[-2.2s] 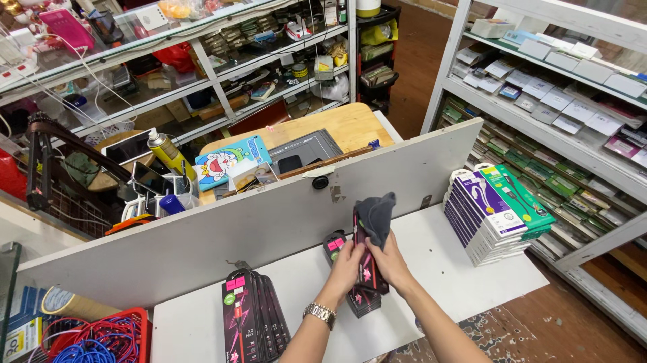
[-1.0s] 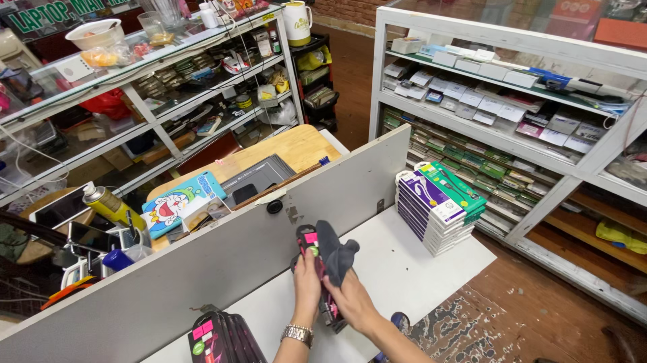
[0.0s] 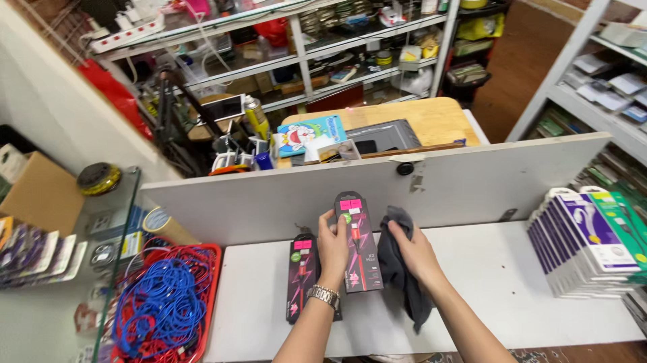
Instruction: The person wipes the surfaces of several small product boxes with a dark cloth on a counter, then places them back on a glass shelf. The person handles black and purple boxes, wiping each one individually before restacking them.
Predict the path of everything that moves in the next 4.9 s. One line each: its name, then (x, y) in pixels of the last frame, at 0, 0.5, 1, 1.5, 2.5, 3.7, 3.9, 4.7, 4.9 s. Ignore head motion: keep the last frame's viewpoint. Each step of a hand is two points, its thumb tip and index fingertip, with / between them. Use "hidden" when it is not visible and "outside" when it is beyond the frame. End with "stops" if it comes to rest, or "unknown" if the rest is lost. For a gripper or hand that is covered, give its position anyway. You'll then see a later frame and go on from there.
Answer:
dark grey cloth: (404, 267) (356, 284) (442, 244) (463, 254) (412, 184) (348, 234) (368, 269) (453, 228) (464, 267)
black and pink cable box: (359, 244) (307, 276) (299, 274) (299, 274) (299, 274) hidden hidden hidden hidden
black and pink cable box: (406, 251) (406, 251) (406, 251) (414, 254) (388, 246) (306, 227) (286, 250) (299, 267) (299, 267)
left hand: (343, 218)/(335, 215) (297, 249)/(284, 245) (387, 233)/(377, 228) (414, 253)/(388, 244) (394, 229)/(388, 227) (292, 211)/(294, 205) (282, 234)/(275, 228) (388, 243)/(379, 238) (396, 256)/(385, 251)
right hand: (396, 226)/(397, 232) (349, 243)/(350, 246) (463, 199)/(453, 210) (480, 215)/(470, 223) (403, 209)/(405, 198) (364, 248)/(364, 240) (376, 228)/(373, 241) (456, 205)/(462, 215) (434, 242)/(440, 253)

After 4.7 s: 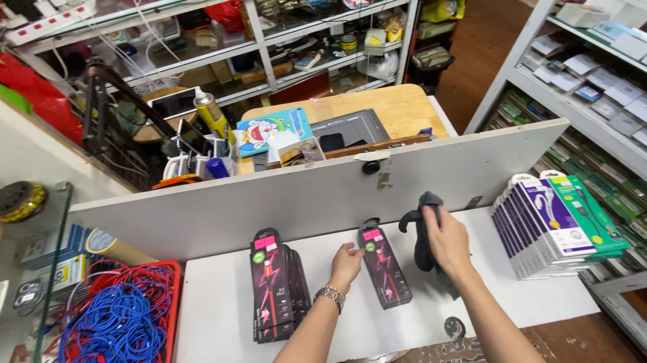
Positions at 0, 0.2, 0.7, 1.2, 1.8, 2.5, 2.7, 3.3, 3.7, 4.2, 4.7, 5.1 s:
dark grey cloth: (426, 234) (440, 270) (438, 247) (424, 263) (409, 310) (367, 291) (351, 282) (426, 232) (446, 270) (424, 240) (408, 241) (409, 260)
black and pink cable box: (384, 265) (384, 267) (400, 268) (394, 254) (411, 257) (293, 259) (277, 276) (271, 284) stops
black and pink cable box: hidden hidden (394, 287) (394, 287) (394, 287) (394, 287) (394, 287) (394, 287) (384, 269) (397, 284) (398, 281) (381, 256)
left hand: (362, 251)/(353, 245) (371, 262)/(361, 257) (400, 263)/(397, 248) (390, 241)/(391, 230) (401, 237)/(395, 220) (284, 235)/(278, 232) (269, 252)/(260, 252) (357, 249)/(346, 234) (379, 265)/(364, 263) (396, 270)/(389, 256) (392, 259)/(390, 242) (379, 242)/(376, 226)
right hand: (428, 211)/(435, 219) (409, 246)/(415, 257) (420, 235)/(424, 245) (439, 235)/(433, 237) (395, 274)/(394, 271) (384, 242)/(380, 236) (360, 234)/(357, 229) (459, 207)/(453, 207) (412, 266)/(414, 258) (401, 243)/(400, 229) (405, 235)/(405, 220) (394, 260)/(405, 239)

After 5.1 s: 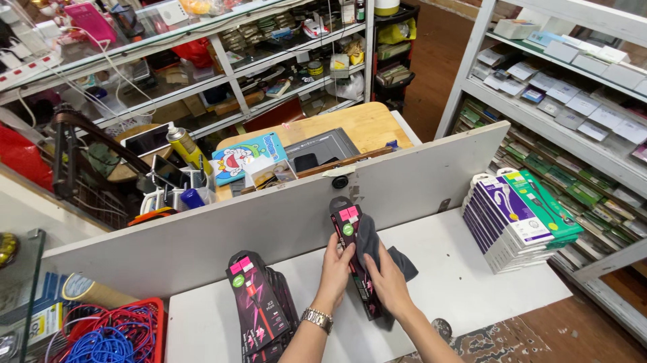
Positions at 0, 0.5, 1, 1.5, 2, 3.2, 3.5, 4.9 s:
dark grey cloth: (382, 257) (337, 287) (359, 261) (407, 268) (382, 230) (339, 296) stops
black and pink cable box: (356, 257) (261, 279) (249, 300) (249, 300) (249, 300) hidden hidden hidden
black and pink cable box: hidden hidden hidden (366, 282) (365, 286) (255, 288) (260, 296) hidden
left hand: (352, 244)/(349, 229) (244, 272)/(231, 259) (293, 257)/(276, 238) (357, 273)/(347, 276) (369, 269)/(366, 258) (251, 273)/(231, 255) (239, 283)/(225, 295) (250, 328)/(227, 297)
right hand: (369, 259)/(377, 239) (343, 244)/(341, 247) (388, 206)/(380, 206) (387, 265)/(391, 260) (371, 239)/(370, 233) (294, 277)/(296, 263) (261, 292)/(267, 294) (260, 327)/(251, 278)

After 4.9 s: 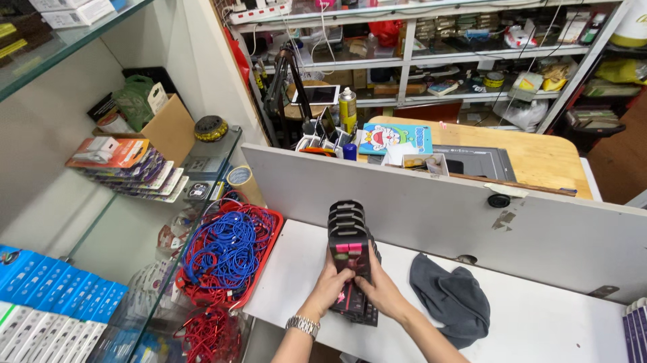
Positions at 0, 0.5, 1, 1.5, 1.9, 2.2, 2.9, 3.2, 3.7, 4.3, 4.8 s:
stack of black and pink cable boxes: (350, 247) (300, 231) (152, 246) (65, 230) (73, 228) (66, 227) (60, 225) (59, 225) (69, 223) (57, 217) (69, 219)
left hand: (352, 275)/(342, 241) (309, 239)/(297, 239) (181, 253)/(173, 258) (149, 250)/(137, 247) (161, 251)/(139, 262) (164, 253)/(166, 245) (155, 255)/(159, 243) (155, 254)/(159, 242) (156, 257)/(164, 254) (139, 257)/(151, 250) (136, 257)/(153, 246)
right hand: (357, 280)/(369, 238) (330, 245)/(322, 246) (213, 231)/(211, 240) (134, 226)/(146, 237) (123, 228)/(135, 230) (123, 222)/(132, 228) (116, 229)/(129, 228) (115, 232)/(125, 222) (124, 226)/(131, 220) (119, 235)/(125, 221) (115, 225)/(122, 226)

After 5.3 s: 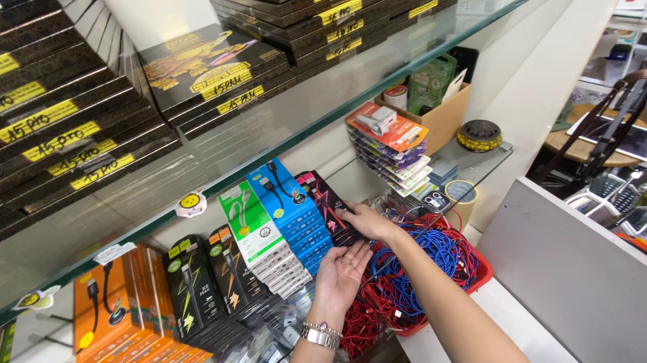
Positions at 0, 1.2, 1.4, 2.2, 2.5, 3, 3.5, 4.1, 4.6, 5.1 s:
stack of black and pink cable boxes: (329, 210) (340, 248) stops
stack of black and pink cable boxes: hidden outside outside outside outside outside (401, 267) (323, 213) (313, 208) (320, 194)
left hand: (343, 248)/(356, 244) outside outside outside outside (512, 356)/(485, 346) (402, 280)/(389, 264) (337, 250)/(323, 237) (340, 249)/(348, 259) (347, 241)/(351, 238)
right hand: (336, 212)/(336, 207) outside outside outside outside outside/(526, 362) (435, 278)/(416, 270) (349, 207)/(343, 211) (345, 212)/(343, 203) (351, 204)/(350, 193)

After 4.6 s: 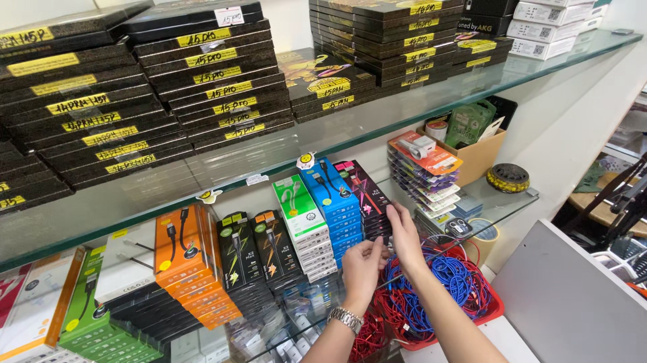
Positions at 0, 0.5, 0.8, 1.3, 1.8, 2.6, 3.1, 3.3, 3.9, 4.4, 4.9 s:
stack of black and pink cable boxes: outside outside outside outside outside outside outside outside (487, 258) (399, 193) (389, 185)
left hand: (381, 238)/(385, 250) (386, 235)/(389, 235) (416, 252)/(420, 256) outside outside outside outside outside (463, 249)/(428, 241) (406, 224)/(380, 204) (392, 229)/(400, 237)
right hand: (391, 208)/(387, 203) (395, 204)/(393, 198) (440, 231)/(432, 221) outside/(580, 361) outside outside outside outside (493, 261)/(467, 255) (409, 187)/(398, 191) (415, 186)/(408, 181)

